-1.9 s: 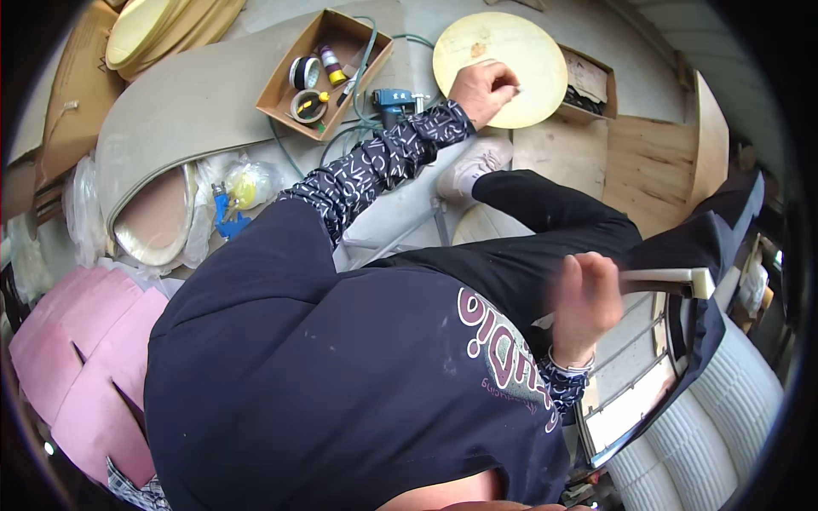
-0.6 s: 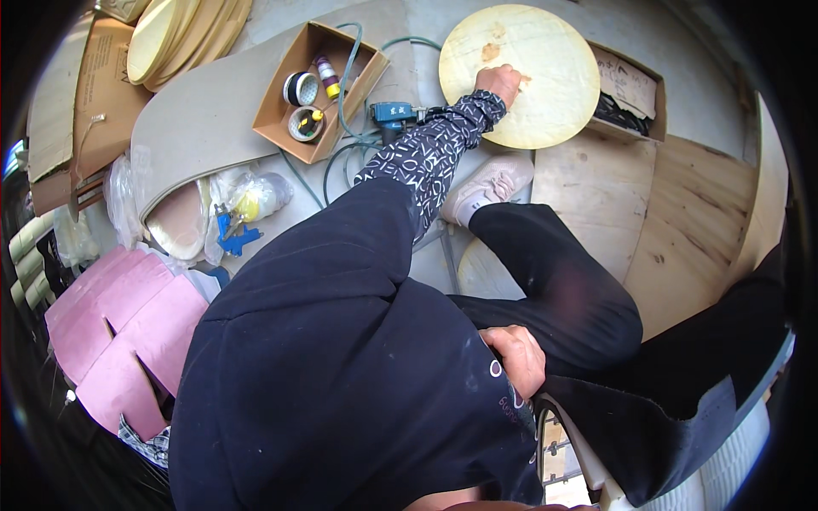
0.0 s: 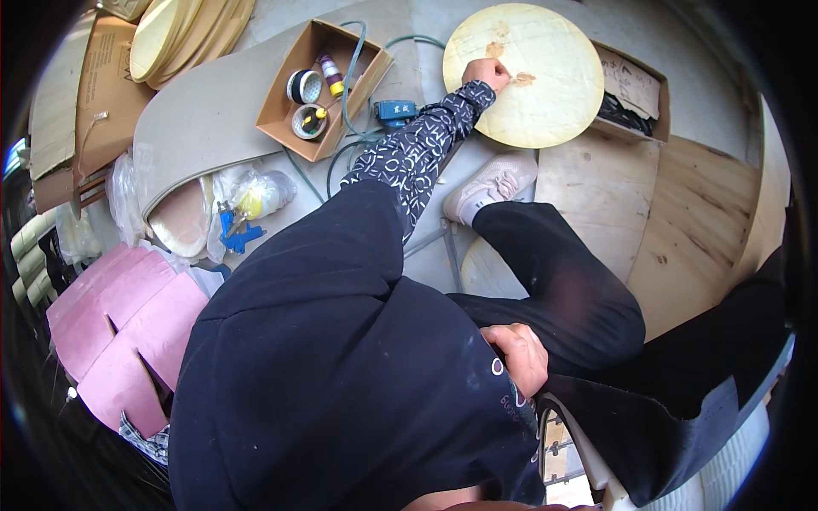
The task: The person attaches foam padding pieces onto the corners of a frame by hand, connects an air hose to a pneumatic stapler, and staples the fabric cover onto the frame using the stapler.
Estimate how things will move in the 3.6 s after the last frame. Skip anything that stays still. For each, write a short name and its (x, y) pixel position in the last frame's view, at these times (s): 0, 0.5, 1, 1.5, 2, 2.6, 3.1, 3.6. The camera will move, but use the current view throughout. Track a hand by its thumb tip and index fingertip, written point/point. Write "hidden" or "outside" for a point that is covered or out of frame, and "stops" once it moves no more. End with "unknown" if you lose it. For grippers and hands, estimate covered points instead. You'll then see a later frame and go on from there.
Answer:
small white foam piece: (504, 72) (514, 77) (539, 93) (606, 445) (610, 459) (634, 439) (630, 450) (638, 444)
left hand: (504, 73)/(503, 72) (508, 84)/(507, 83) (512, 86)/(525, 81) (579, 446)/(603, 417) (587, 432)/(596, 456) (616, 415)/(613, 444) (618, 425)/(611, 455) (628, 422)/(624, 446)
right hand: (479, 337)/(488, 333) (481, 334)/(490, 332) (492, 318)/(499, 326) (515, 392)/(521, 403) (560, 424)/(566, 433) (616, 454)/(624, 457) (613, 437)/(621, 440) (613, 433)/(618, 435)

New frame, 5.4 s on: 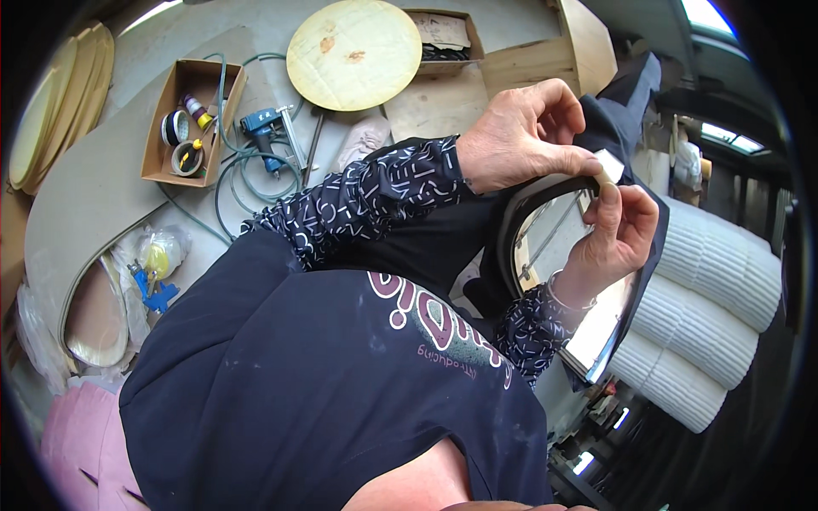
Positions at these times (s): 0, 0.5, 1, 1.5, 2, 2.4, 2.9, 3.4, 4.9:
small white foam piece: (602, 176) (601, 170) (589, 169) (591, 167) (600, 167) (593, 169) (590, 163) stops
left hand: (595, 175)/(579, 136) (595, 173)/(573, 130) (567, 184)/(585, 168) (576, 183)/(575, 162) (574, 179)/(586, 170) (577, 176)/(586, 155) (569, 158)/(543, 125) (346, 120)/(338, 123) (465, 227)/(477, 219)
right hand: (607, 181)/(617, 186) (600, 178)/(615, 189) (578, 211)/(602, 220) (539, 230)/(559, 232) (569, 206)/(606, 177) (573, 214)/(610, 188) (570, 235)/(606, 217) (449, 249)/(454, 240) (489, 226)/(495, 215)

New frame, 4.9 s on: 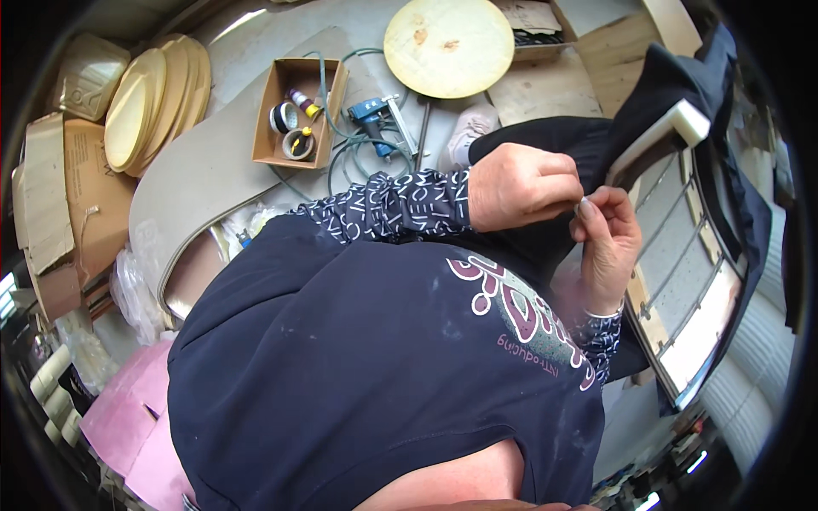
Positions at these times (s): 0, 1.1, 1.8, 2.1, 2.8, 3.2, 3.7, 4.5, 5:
small white foam piece: hidden hidden (445, 47) (431, 12) (436, 49) (422, 24) (732, 361) (675, 380) (672, 390)
left hand: (561, 205)/(572, 196) (448, 47)/(443, 47) (443, 48)/(437, 46) (425, 16)/(425, 17) (434, 47)/(424, 47) (415, 23)/(418, 23) (730, 365)/(740, 352) (675, 375)/(677, 375) (671, 380)/(673, 388)
right hand: (585, 205)/(593, 195) (516, 214)/(512, 191) (517, 216)/(514, 193) (517, 217)/(516, 194) (511, 210)/(513, 189) (517, 202)/(526, 191) (643, 359)/(651, 365) (668, 355)/(674, 353) (655, 396)/(654, 394)

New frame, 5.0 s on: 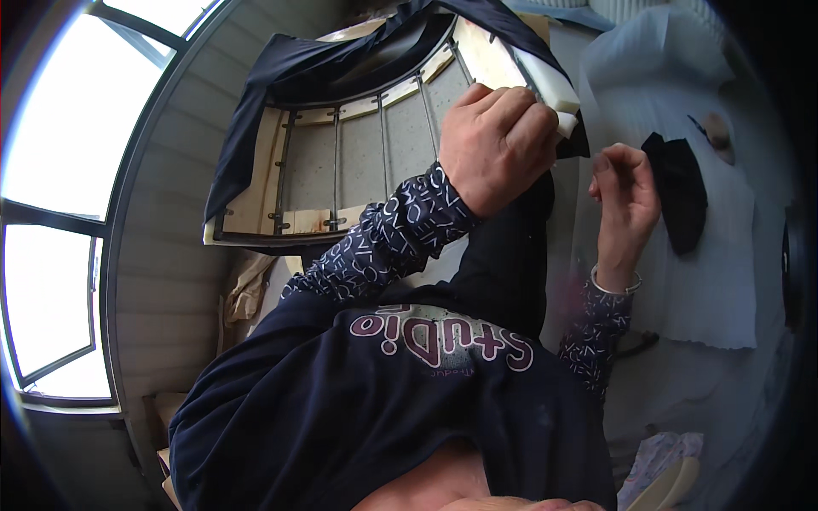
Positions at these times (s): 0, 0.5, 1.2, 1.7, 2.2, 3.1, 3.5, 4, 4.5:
small white foam piece: (565, 124) (573, 122) (592, 134) (572, 112) stops
left hand: (545, 129)/(546, 125) (552, 146)/(561, 129) (546, 136)/(533, 123) (528, 124)/(522, 123) (528, 125)/(526, 125) (571, 133)/(541, 101) (568, 130)/(536, 100) (572, 124)/(535, 99) (569, 131)/(536, 102)
right hand: (602, 157)/(603, 157) (583, 138)/(592, 136) (603, 143)/(610, 144) (588, 123)/(592, 116) (589, 123)/(593, 118) (589, 125)/(593, 121) (584, 119)/(589, 117) stops

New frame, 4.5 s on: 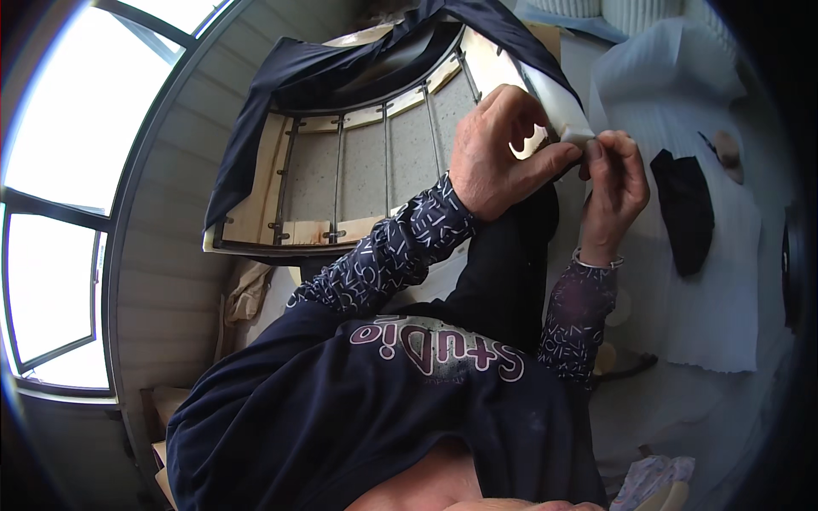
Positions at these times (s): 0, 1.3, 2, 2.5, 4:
left hand: (575, 156)/(540, 122) (549, 127)/(514, 91) (490, 103)/(503, 124) (507, 122)/(495, 130) (320, 213)/(324, 241)
right hand: (593, 143)/(596, 141) (615, 142)/(617, 136) (598, 155)/(600, 150) (564, 149)/(574, 149) (397, 236)/(405, 227)

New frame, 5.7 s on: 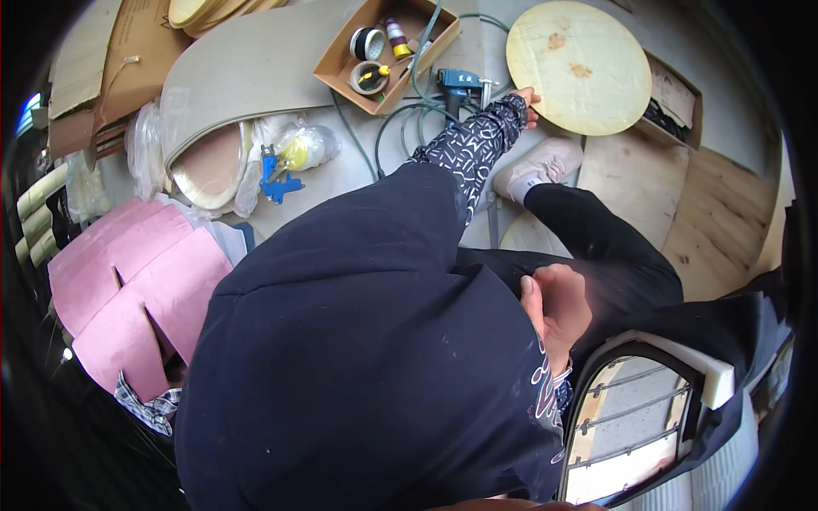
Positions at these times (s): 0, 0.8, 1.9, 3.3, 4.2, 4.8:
left hand: (535, 91)/(541, 100) (518, 103)/(516, 91) (595, 322)/(568, 307) (610, 467)/(608, 454) (569, 482)/(565, 500) (613, 475)/(611, 491)
right hand: (523, 276)/(543, 272) (516, 275)/(535, 266) (639, 369)/(606, 383) (569, 455)/(586, 443) (575, 472)/(585, 468) (585, 460)/(595, 455)

